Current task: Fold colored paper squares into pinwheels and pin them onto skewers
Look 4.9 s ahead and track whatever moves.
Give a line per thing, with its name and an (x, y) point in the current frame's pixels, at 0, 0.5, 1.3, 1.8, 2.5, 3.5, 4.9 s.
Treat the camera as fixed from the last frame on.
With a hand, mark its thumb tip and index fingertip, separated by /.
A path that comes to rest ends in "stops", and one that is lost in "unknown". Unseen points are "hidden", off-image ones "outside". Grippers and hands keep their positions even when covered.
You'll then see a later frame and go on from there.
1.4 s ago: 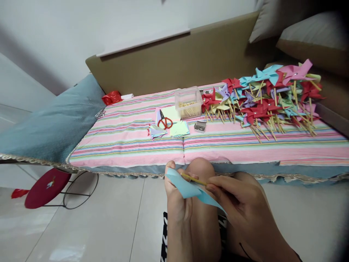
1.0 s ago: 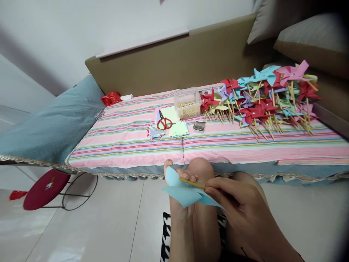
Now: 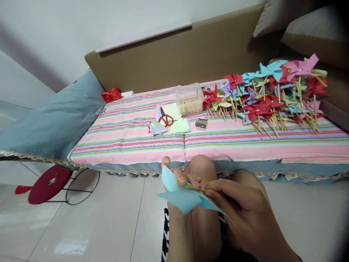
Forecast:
light blue paper pinwheel on skewer: (184, 195) (182, 190) (185, 171) (190, 145) (185, 156) (189, 154) (189, 145)
left hand: (171, 172)/(169, 158) (170, 164)/(176, 153) (178, 165)/(162, 162) (152, 162)/(160, 161) (178, 161)/(183, 163) (194, 163)/(191, 166) (203, 164)/(203, 164)
right hand: (210, 190)/(208, 205) (209, 190)/(204, 199) (210, 179)/(206, 177) (216, 177)/(212, 181) (208, 186)/(206, 189) (206, 188)/(204, 193) (207, 181)/(204, 183)

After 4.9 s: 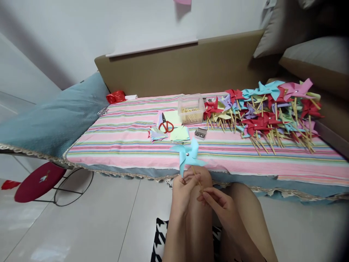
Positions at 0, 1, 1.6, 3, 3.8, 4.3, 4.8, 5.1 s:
light blue paper pinwheel on skewer: (188, 155) (180, 173) (181, 169) (232, 111) (245, 92) stops
left hand: (200, 174)/(200, 175) (181, 168)/(180, 166) (179, 169)/(178, 171) (196, 146)/(190, 142) (202, 167)/(204, 164) (196, 166)/(203, 166) (184, 164)/(188, 164) (180, 164)/(187, 167)
right hand: (204, 193)/(200, 195) (212, 197)/(209, 197) (215, 196)/(212, 196) (247, 144)/(243, 147) (245, 117)/(242, 125) (184, 138)/(182, 138) (176, 139)/(177, 139) (177, 137)/(176, 139)

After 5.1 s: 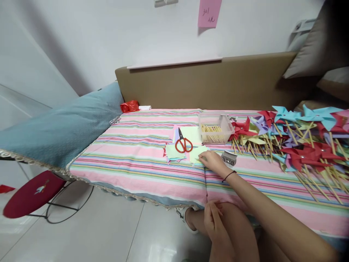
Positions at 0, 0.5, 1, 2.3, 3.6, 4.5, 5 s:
light green pinwheel paper: (199, 155) (218, 185) (231, 217) outside outside outside outside
left hand: (213, 202)/(220, 205) (201, 196)/(215, 193) (232, 224)/(224, 210) outside outside outside outside/(261, 261)
right hand: (200, 158)/(199, 160) (232, 191)/(227, 194) (286, 234)/(275, 211) outside outside/(291, 233) outside/(281, 235) outside/(281, 236)

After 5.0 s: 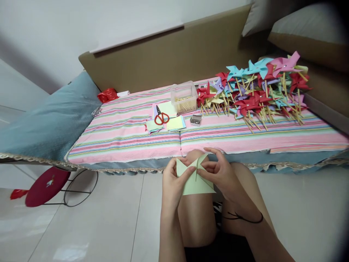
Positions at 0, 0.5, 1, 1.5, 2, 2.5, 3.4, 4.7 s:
light green pinwheel paper: (195, 176) (193, 173) (194, 174) (194, 174) (194, 174) (185, 163) (197, 172) (187, 159)
left hand: (194, 166)/(188, 162) (190, 161)/(184, 162) (194, 166)/(183, 160) (195, 166)/(182, 160) (195, 167)/(182, 160) (182, 159)/(167, 159) (194, 167)/(178, 158) (185, 160)/(171, 163)
right hand: (197, 170)/(204, 151) (194, 169)/(201, 150) (195, 168)/(203, 151) (195, 170)/(203, 151) (196, 169)/(204, 151) (195, 165)/(200, 150) (197, 168)/(204, 149) (188, 164)/(187, 162)

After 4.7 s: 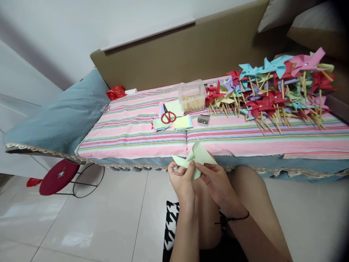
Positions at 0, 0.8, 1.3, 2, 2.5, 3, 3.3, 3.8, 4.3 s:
light green pinwheel paper: (195, 159) (198, 159) (196, 162) (192, 164) (194, 166) (199, 168) (201, 168) (197, 164) (187, 158)
left hand: (193, 160)/(178, 162) (197, 161)/(181, 159) (194, 161)/(177, 162) (194, 162)/(176, 163) (198, 165)/(178, 162) (200, 167)/(181, 161) (202, 166)/(183, 158) (196, 162)/(178, 159) (187, 154)/(173, 156)
right hand: (196, 164)/(195, 162) (199, 163)/(199, 161) (200, 164)/(200, 155) (205, 167)/(203, 168) (203, 169)/(200, 168) (203, 167)/(211, 151) (204, 167)/(212, 152) (208, 159)/(212, 150) (205, 118)/(204, 120)

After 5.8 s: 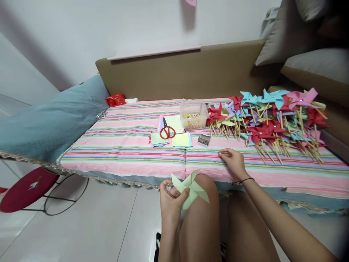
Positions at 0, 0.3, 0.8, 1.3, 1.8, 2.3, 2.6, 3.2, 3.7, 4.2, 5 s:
light green pinwheel paper: (190, 188) (190, 189) (193, 193) (197, 198) (198, 199) (198, 199) (200, 199) (203, 201) (201, 201) stops
small metal pin: (220, 152) (220, 154) (201, 194) (205, 203) (205, 203) (204, 202) (207, 201) (206, 204) (205, 206) (204, 202) hidden
left hand: (190, 186)/(172, 183) (190, 187)/(171, 185) (196, 192)/(174, 188) (203, 200)/(179, 193) (205, 201)/(180, 194) (205, 200)/(180, 193) (206, 201)/(181, 193) (208, 203)/(182, 192) (204, 201)/(179, 193) stops
right hand: (220, 153)/(219, 153) (220, 156)/(220, 156) (205, 196)/(203, 198) (207, 202)/(207, 205) (207, 202)/(206, 204) (206, 201)/(206, 204) (208, 200)/(209, 202) (211, 204)/(217, 183) (207, 204)/(215, 198) (207, 202)/(206, 203) (207, 202)/(210, 203)

